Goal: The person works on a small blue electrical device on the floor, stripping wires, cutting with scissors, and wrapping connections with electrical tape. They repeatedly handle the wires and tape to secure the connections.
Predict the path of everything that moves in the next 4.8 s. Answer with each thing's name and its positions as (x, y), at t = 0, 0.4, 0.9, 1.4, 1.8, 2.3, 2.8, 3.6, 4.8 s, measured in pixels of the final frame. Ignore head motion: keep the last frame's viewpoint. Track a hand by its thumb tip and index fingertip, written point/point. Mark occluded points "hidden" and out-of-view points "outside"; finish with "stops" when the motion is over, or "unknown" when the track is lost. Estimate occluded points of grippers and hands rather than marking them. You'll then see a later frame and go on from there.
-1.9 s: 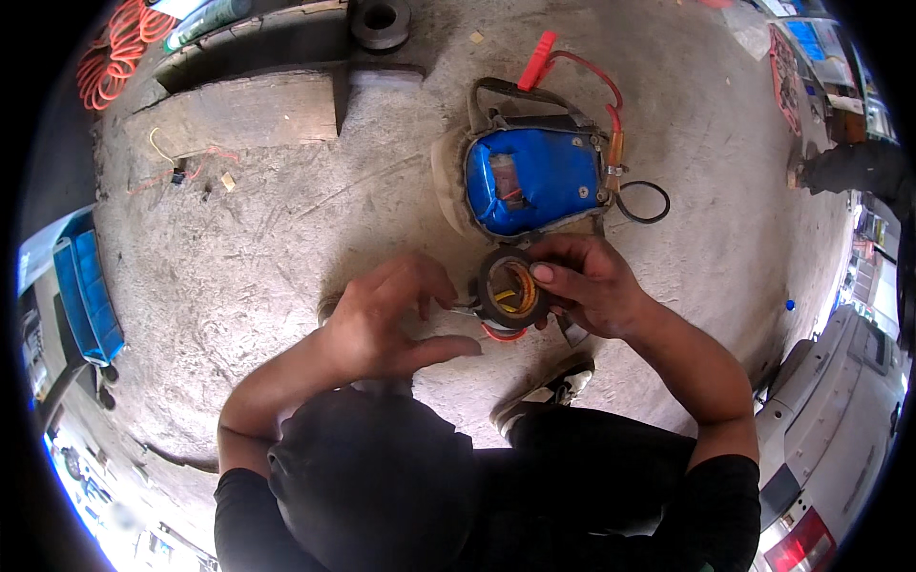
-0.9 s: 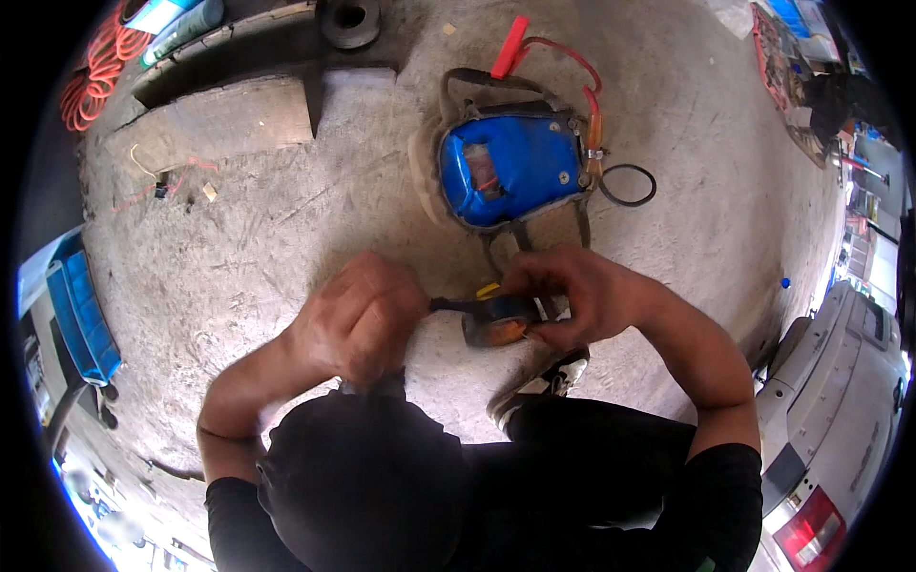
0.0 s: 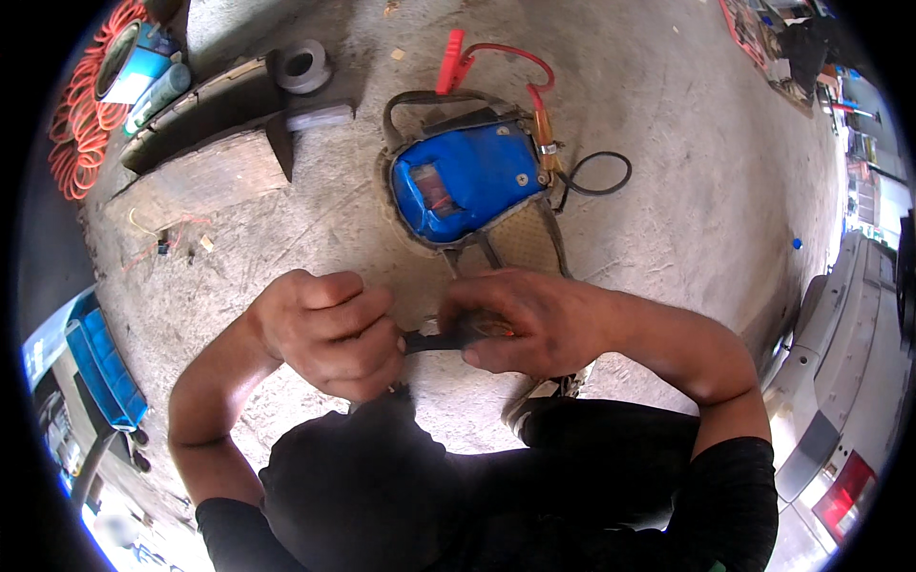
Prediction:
black electrical tape roll: (484, 332) (465, 332) (483, 305) (480, 301) (481, 301) (536, 251) (556, 248) (518, 188) (492, 171)
left hand: (383, 343)/(392, 349) (386, 342)/(398, 348) (405, 355)/(385, 322) (429, 328)/(431, 312) (434, 346)/(434, 339) (430, 294)/(436, 250) (428, 191)/(434, 184) (441, 192)/(446, 185) (445, 181)/(461, 144)
right hand: (466, 360)/(455, 332) (456, 360)/(454, 337) (472, 330)/(448, 278) (475, 328)/(449, 272) (479, 335)/(466, 279) (530, 295)/(509, 270) (552, 284)/(535, 258) (501, 211)/(496, 173) (459, 193)/(479, 164)

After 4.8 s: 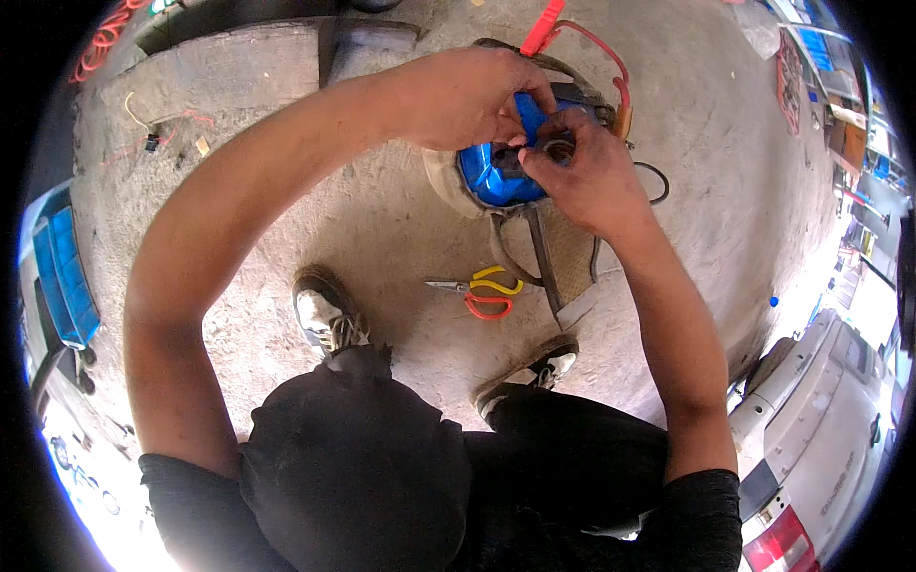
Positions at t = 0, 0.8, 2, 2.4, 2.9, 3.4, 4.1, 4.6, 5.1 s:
black electrical tape roll: (560, 147) (566, 153) (575, 146) (558, 120) (567, 161) (574, 195) (568, 137) (540, 117) (542, 128)
thin black device wire: (515, 150) (525, 153) (529, 165) (542, 162) (544, 168) (540, 169) (536, 166) (530, 160) (523, 165)
left hand: (512, 141)/(537, 110) (509, 156)/(536, 141) (512, 174)/(517, 159) (529, 175)/(526, 158) (527, 176)/(527, 159) (522, 174)/(530, 161) (522, 174)/(524, 158) (519, 172)/(516, 158) (511, 176)/(513, 154)
right hand: (521, 158)/(544, 136) (529, 158)/(554, 134) (563, 163)/(565, 106) (588, 115)/(567, 71) (556, 173)/(572, 134) (595, 239)/(584, 206) (607, 177)/(593, 152) (561, 158)/(558, 126) (546, 172)/(553, 140)

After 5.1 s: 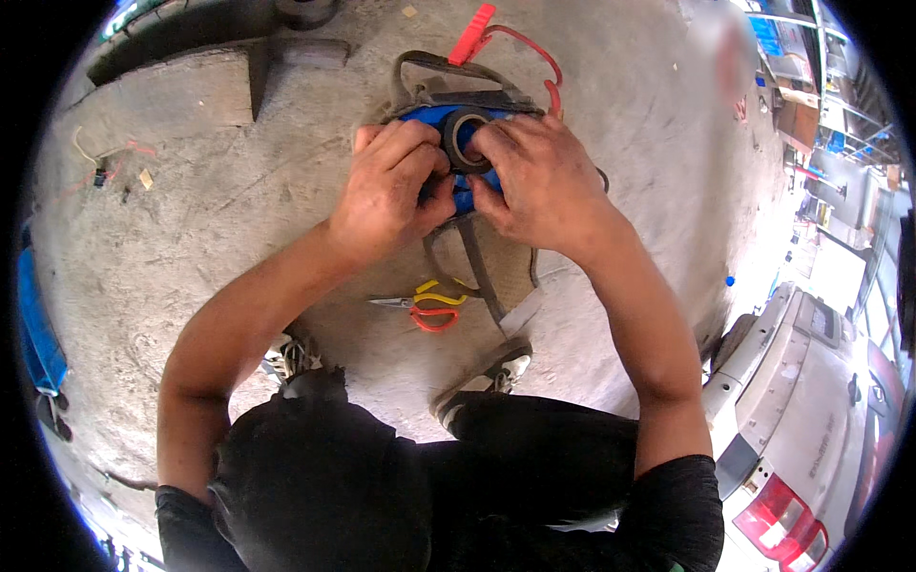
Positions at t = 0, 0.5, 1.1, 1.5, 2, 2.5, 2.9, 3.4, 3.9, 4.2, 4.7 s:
black electrical tape roll: (471, 139) (492, 132) (487, 147) (484, 151) (483, 135) stops
scissors with orange and yellow handles: (424, 305) (424, 305) (424, 305) (424, 305) (424, 305) (411, 300) (456, 364) (542, 269) (529, 244) (518, 233) (496, 227)
thin black device wire: (454, 177) (461, 178) (458, 181) (454, 185) (451, 180) (446, 182) (448, 179) (441, 171) (439, 170) stops
left hand: (442, 189)/(442, 168) (447, 185)/(445, 167) (446, 184)/(443, 173) (436, 190)/(443, 176) (437, 185)/(437, 173) (428, 187)/(433, 169) (435, 186)/(431, 170) (434, 163)/(425, 156) (433, 164)/(423, 157) (433, 164)/(423, 160) (425, 172)/(419, 163)
right hand: (478, 183)/(483, 150) (495, 167)/(497, 138) (496, 185)/(497, 166) (487, 191)/(499, 168) (497, 263)/(505, 224) (424, 314)/(415, 288) (457, 383)/(452, 350) (557, 272)/(499, 307) (522, 246)/(499, 273) (512, 226)/(484, 262) (482, 242)/(479, 265)

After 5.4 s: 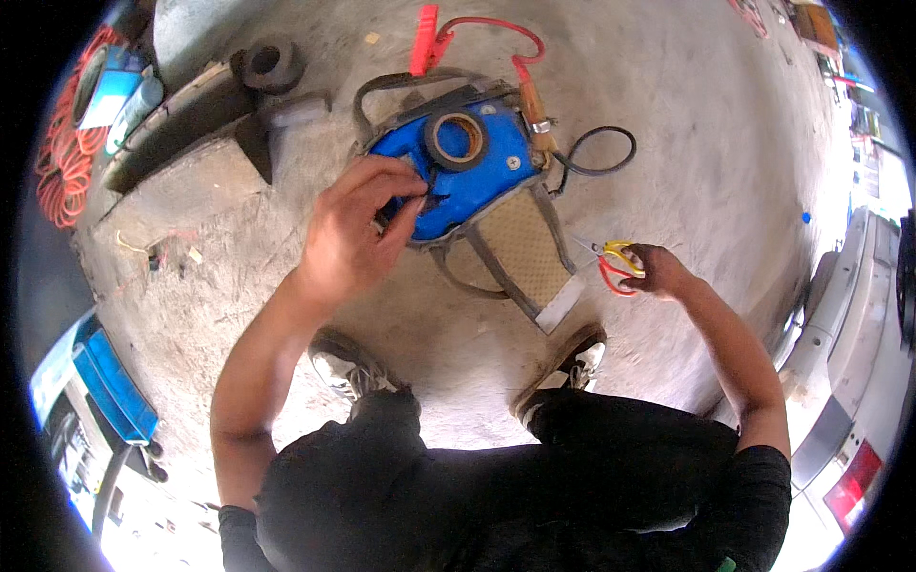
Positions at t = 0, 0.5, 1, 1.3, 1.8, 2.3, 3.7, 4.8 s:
scissors with orange and yellow handles: (614, 263) (572, 275) stops
thin black device wire: (429, 197) (435, 188) (437, 193) (435, 190) (438, 189) (444, 182) (433, 187) (451, 176)
left hand: (416, 208)/(415, 189) (428, 210)/(427, 200) (436, 215)/(430, 203) (436, 208)/(424, 197) (419, 220)/(427, 199) (408, 187)/(414, 160) (419, 183)/(414, 172) (418, 188)/(420, 168)
right hand: (622, 283)/(626, 255) (458, 196)/(458, 170) (447, 187)/(455, 177) (439, 181)/(447, 173) (454, 201)/(456, 182) (456, 192)/(462, 174) (448, 193)/(447, 172) (479, 176)/(474, 167)

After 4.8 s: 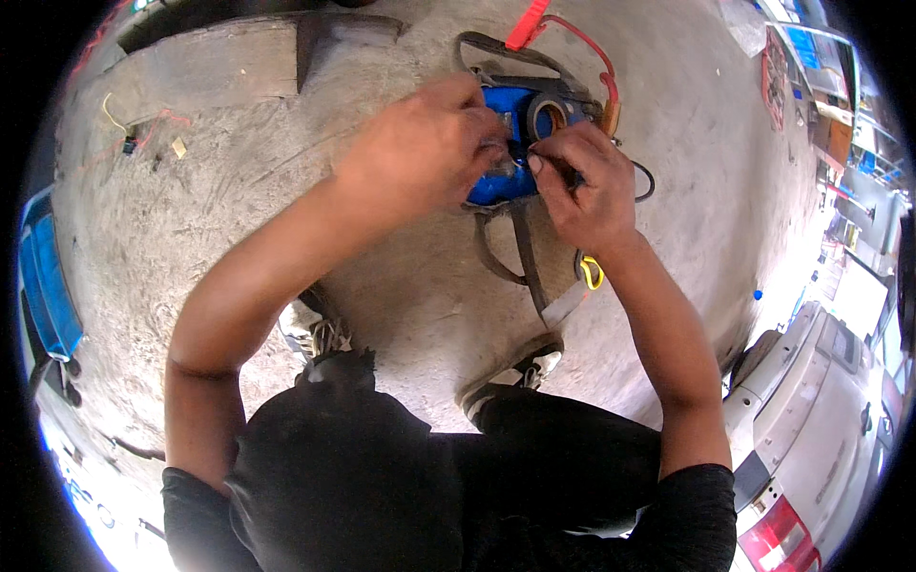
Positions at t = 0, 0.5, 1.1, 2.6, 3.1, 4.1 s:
thin black device wire: (518, 152) (514, 154) (515, 148) (494, 139) (500, 143) (509, 147)
left hand: (485, 150)/(494, 133) (496, 166)/(493, 150) (493, 154)/(491, 136) (470, 158)/(479, 132) (482, 157)/(487, 135) (462, 156)/(480, 149)
right hand: (540, 162)/(540, 153) (526, 164)/(529, 152) (531, 159)/(535, 146) (528, 159)/(510, 127) (541, 156)/(522, 129) (538, 146)/(521, 127)

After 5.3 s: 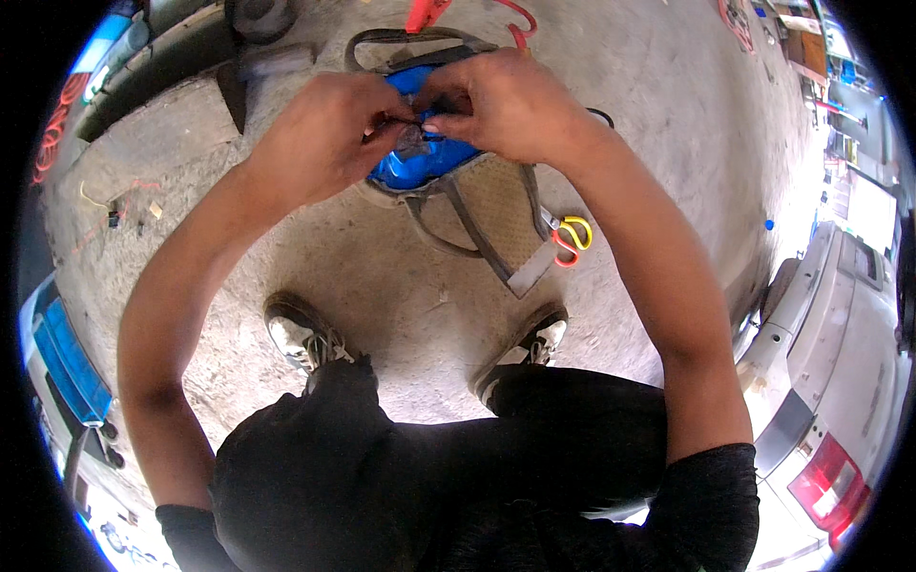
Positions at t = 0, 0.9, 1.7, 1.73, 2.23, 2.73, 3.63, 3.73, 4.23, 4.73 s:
thin black device wire: (418, 123) (395, 118) (404, 110) (405, 110) (406, 115) (413, 112) (407, 119) (403, 120) (420, 115) (413, 113)
left hand: (390, 129)/(397, 116) (379, 126)/(374, 103) (383, 129)/(384, 112) (382, 131)/(386, 112) (377, 127)/(390, 111) (396, 106)/(381, 105) (377, 125)/(387, 108) (376, 124)/(383, 111) (387, 112)/(379, 108) (394, 116)/(393, 100)
right hand: (440, 123)/(431, 98) (411, 130)/(430, 112) (414, 120)/(428, 105) (414, 120)/(428, 105) (410, 128)/(420, 111) (407, 132)/(421, 113) (410, 137)/(419, 117) (410, 138)/(422, 120) stops

